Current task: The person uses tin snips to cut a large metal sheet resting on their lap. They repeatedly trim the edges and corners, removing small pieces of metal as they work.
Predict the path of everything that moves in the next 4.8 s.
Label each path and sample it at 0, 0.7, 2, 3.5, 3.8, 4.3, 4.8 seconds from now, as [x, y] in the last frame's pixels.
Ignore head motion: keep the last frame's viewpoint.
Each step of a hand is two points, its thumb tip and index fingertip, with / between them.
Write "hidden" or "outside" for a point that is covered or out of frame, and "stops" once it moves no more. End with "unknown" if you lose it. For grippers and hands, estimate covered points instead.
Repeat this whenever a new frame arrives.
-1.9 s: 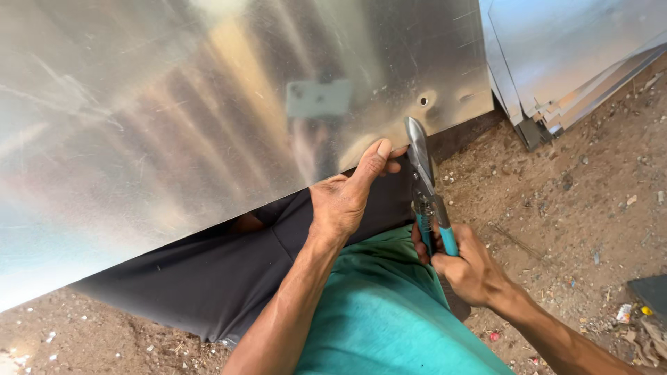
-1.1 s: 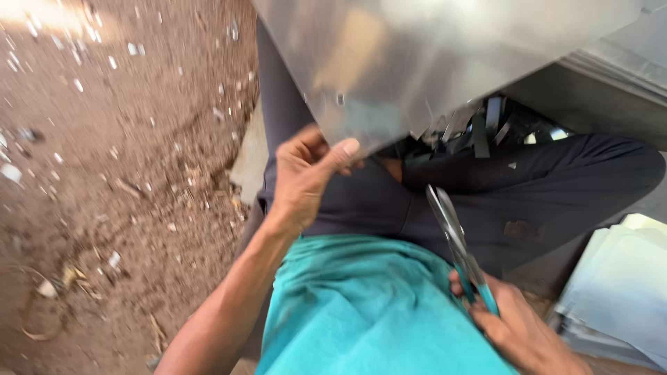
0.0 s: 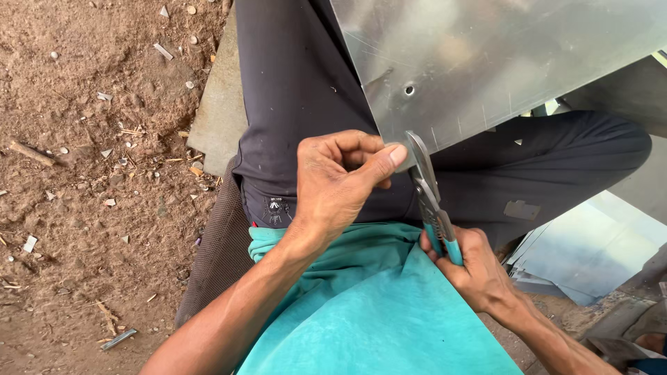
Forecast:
large shiny metal sheet: [479, 47] [497, 48] [498, 18] [522, 60] [488, 32] [476, 8] [462, 6]
tin snips with teal handles: [430, 200] [439, 192] [508, 147] [512, 234] [510, 227] [497, 185] [509, 144]
left hand: [398, 154]/[394, 159] [434, 185]/[425, 190] [421, 132]/[426, 94] [564, 199]/[560, 191] [544, 185]/[535, 187] [427, 121]/[407, 97] [435, 103]/[443, 97]
right hand: [438, 259]/[429, 251] [454, 245]/[456, 244] [551, 202]/[534, 188] [477, 276]/[472, 256] [490, 259]/[483, 254] [503, 242]/[485, 220] [536, 203]/[511, 181]

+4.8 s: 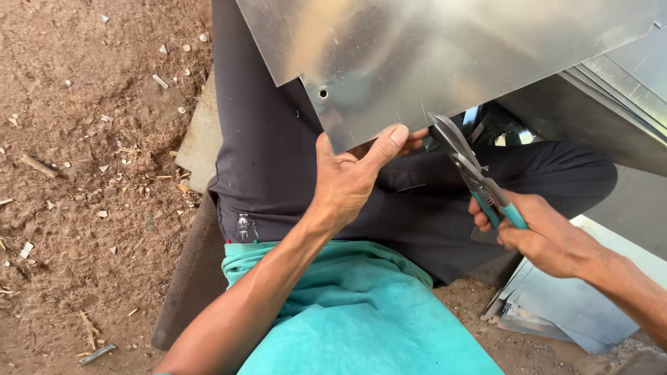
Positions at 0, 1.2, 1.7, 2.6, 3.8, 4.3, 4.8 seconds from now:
large shiny metal sheet: [427, 47] [422, 56] [438, 61] [455, 69] outside outside outside
tin snips with teal handles: [474, 175] [466, 171] [477, 171] [419, 204] [407, 269] stops
left hand: [402, 131]/[411, 127] [410, 129]/[410, 125] [415, 130]/[413, 125] [393, 139]/[388, 136] [399, 164]/[396, 135] [247, 0]/[264, 31] outside
right hand: [498, 232]/[476, 210] [473, 220]/[466, 210] [519, 222]/[514, 217] [432, 264]/[417, 240] [449, 233]/[446, 220] [424, 172]/[422, 171] [443, 197]/[425, 186]

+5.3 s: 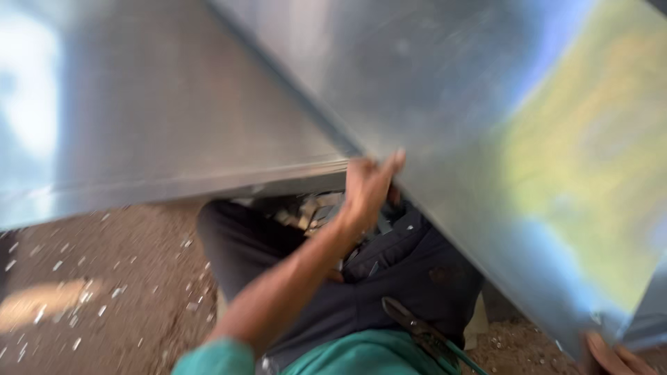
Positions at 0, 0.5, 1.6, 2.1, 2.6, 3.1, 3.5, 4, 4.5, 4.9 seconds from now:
large shiny metal sheet: [500, 115] [384, 174] [450, 191] [465, 182] [458, 183] [461, 185] [471, 190] [458, 206] [392, 235] [368, 235]
tin snips with teal handles: [425, 333] [425, 333] [425, 333] [425, 333] [425, 333] [425, 333] [425, 333] [425, 333] outside [388, 309]
small dark metal marking gauge: [445, 275] hidden [640, 287] [615, 284] [594, 281] [599, 278] [523, 301] [537, 303] [547, 305] [547, 305]
left hand: [401, 165]/[394, 185] [368, 264]/[365, 266] [480, 264]/[534, 242] [500, 244]/[549, 226] [484, 250]/[535, 229] [494, 255]/[543, 231] [514, 252]/[562, 229] [586, 301]/[574, 286] [357, 285]/[352, 285] [410, 319]/[419, 320]
right hand: [581, 329]/[582, 335] outside/[661, 293] [624, 308]/[633, 295] [575, 253]/[587, 253] [603, 294]/[603, 284] [586, 281]/[595, 274] [567, 278]/[575, 278] outside/[579, 369] outside outside/[505, 356]

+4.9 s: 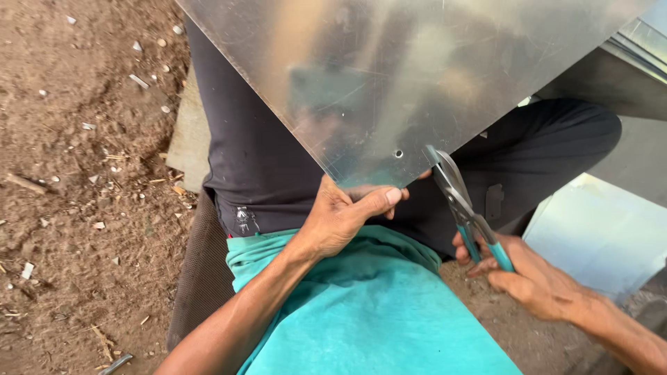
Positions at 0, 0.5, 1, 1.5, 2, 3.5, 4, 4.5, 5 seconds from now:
large shiny metal sheet: [396, 57] [393, 64] [470, 43] [502, 61] [498, 47] [508, 1] outside [437, 7] outside
tin snips with teal handles: [466, 210] [469, 195] [559, 223] [561, 206] [590, 189] [596, 172] [528, 231] [453, 153] [450, 146]
left hand: [395, 192]/[400, 194] [377, 167]/[368, 131] [513, 166]/[508, 162] [527, 172]/[518, 164] [519, 179]/[513, 172] [550, 140]/[542, 134] [501, 127]/[493, 126] [410, 133]/[396, 84] [421, 133]/[413, 87]
right hand: [489, 280]/[453, 240] [497, 260]/[492, 257] [444, 300]/[433, 252] [445, 275]/[436, 247] [454, 255]/[446, 231] [459, 229]/[449, 206] [467, 288]/[460, 284] [504, 240]/[459, 204] [488, 226]/[483, 219]

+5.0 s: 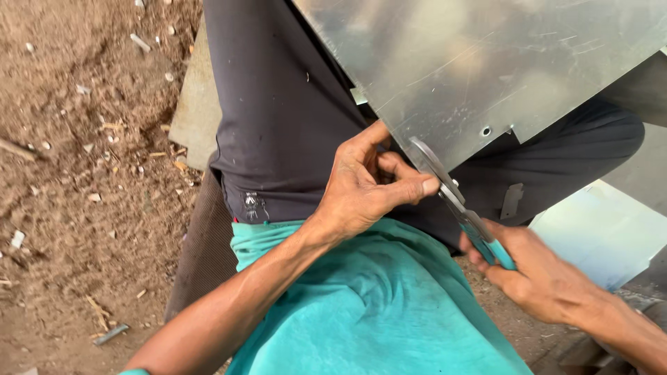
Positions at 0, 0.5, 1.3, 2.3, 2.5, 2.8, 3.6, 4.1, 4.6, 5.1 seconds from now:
large shiny metal sheet: [479, 52] [478, 53] [485, 28] [456, 24] [470, 24] [475, 27] [449, 13] outside [426, 2] outside
tin snips with teal handles: [461, 206] [486, 240] [496, 210] [489, 206] [529, 217] [526, 234] [493, 210] [455, 232] [487, 194] [463, 185]
left hand: [430, 181]/[426, 128] [414, 166]/[416, 154] [536, 151]/[538, 146] [529, 159]/[528, 147] [525, 161]/[523, 152] [536, 159]/[538, 149] [524, 161]/[519, 146] outside/[362, 22] [470, 101]/[471, 104] [484, 116]/[486, 108]
right hand: [478, 264]/[474, 254] [478, 279]/[471, 275] [443, 257]/[432, 244] [422, 261]/[417, 234] [472, 261]/[462, 244] [495, 299]/[485, 276] [437, 252]/[435, 244] [419, 281]/[410, 274] [463, 265]/[454, 244] [400, 256]/[395, 220]

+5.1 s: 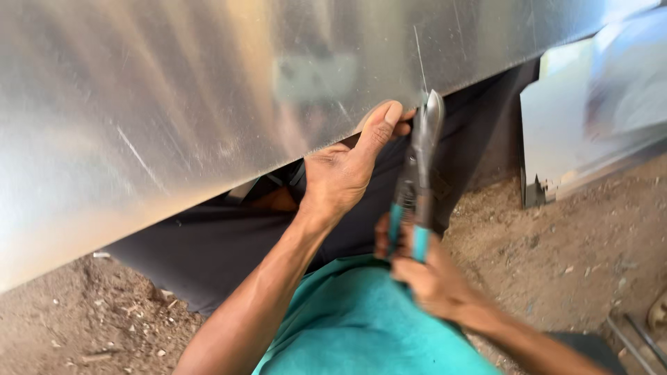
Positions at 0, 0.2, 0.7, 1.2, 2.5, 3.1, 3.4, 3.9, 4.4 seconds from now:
large shiny metal sheet: [229, 89] [216, 88] [260, 53] [262, 59] [141, 177] [178, 138] [160, 129] [169, 92] [262, 33]
tin snips with teal handles: [417, 179] [411, 168] [461, 194] [474, 162] [315, 226] [361, 211] [406, 174] [392, 260] [392, 260]
left hand: [391, 120]/[396, 105] [395, 122]/[398, 108] [444, 104]/[442, 97] [243, 188]/[236, 132] [199, 243]/[220, 221] [340, 181]/[351, 162] [328, 134]/[335, 127] [87, 275]/[121, 258] [181, 297]/[188, 291]
right hand: [403, 264]/[387, 232] [380, 253]/[371, 235] [456, 239]/[449, 233] [459, 213]/[450, 209] [393, 251]/[388, 240] [359, 274]/[359, 269] [440, 210]/[447, 202] [381, 112]/[373, 112] [357, 119]/[366, 107]

